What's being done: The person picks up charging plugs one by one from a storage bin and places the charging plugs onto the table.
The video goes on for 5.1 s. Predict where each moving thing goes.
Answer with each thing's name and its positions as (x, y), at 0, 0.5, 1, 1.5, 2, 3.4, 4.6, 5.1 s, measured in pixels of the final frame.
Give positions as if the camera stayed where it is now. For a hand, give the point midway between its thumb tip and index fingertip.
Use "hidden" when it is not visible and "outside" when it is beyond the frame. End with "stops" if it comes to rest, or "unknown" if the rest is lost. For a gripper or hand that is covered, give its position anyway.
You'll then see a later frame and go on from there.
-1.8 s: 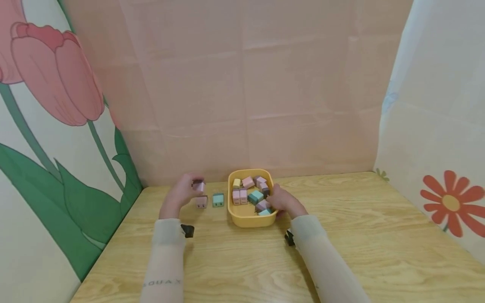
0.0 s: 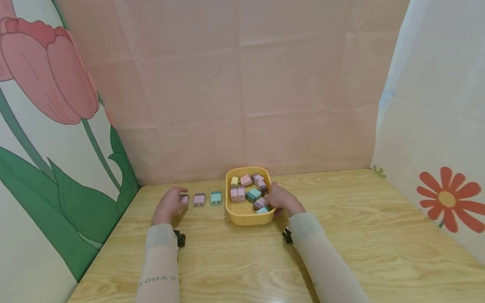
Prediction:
left hand: (200, 197) (199, 198) (199, 199) (200, 199) (201, 196) (223, 175) (277, 206) (276, 207)

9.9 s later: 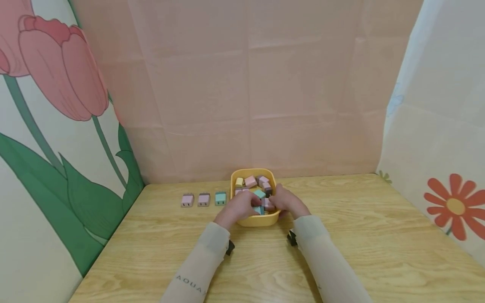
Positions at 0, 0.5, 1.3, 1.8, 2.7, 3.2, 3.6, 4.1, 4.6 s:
teal charging plug: (259, 210) (258, 209) (253, 196) (230, 182) (221, 215) stops
left hand: (274, 210) (274, 209) (270, 196) (246, 185) (236, 206) stops

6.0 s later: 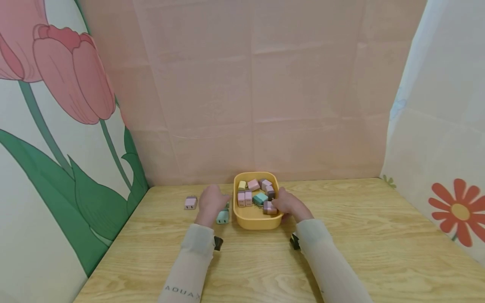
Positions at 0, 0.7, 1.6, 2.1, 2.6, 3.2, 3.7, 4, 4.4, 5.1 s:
pink charging plug: (249, 199) (249, 199) hidden hidden hidden hidden hidden (255, 197) (252, 196) (238, 201)
left hand: (240, 199) (259, 192) (269, 197) (268, 199) (266, 195) (263, 199) (264, 194) (269, 194) (266, 195) (252, 201)

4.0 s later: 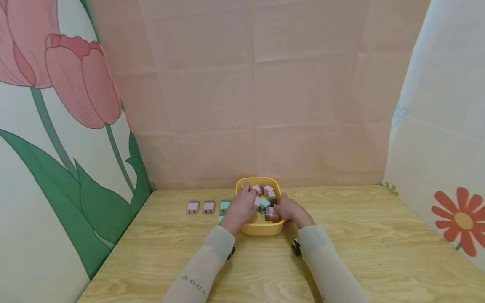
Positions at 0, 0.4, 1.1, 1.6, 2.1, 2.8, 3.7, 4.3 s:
pink charging plug: (257, 202) (254, 201) (239, 205) (231, 204) (217, 205) (202, 214) (207, 222) (207, 222)
left hand: (270, 200) (268, 199) (254, 206) (246, 206) (232, 207) (218, 216) (221, 224) (222, 223)

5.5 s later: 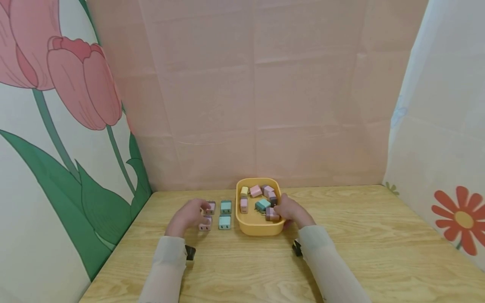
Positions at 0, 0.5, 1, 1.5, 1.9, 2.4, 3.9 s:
left hand: (223, 216) (256, 202) (264, 202) (267, 201) (267, 203) (264, 205) (264, 207)

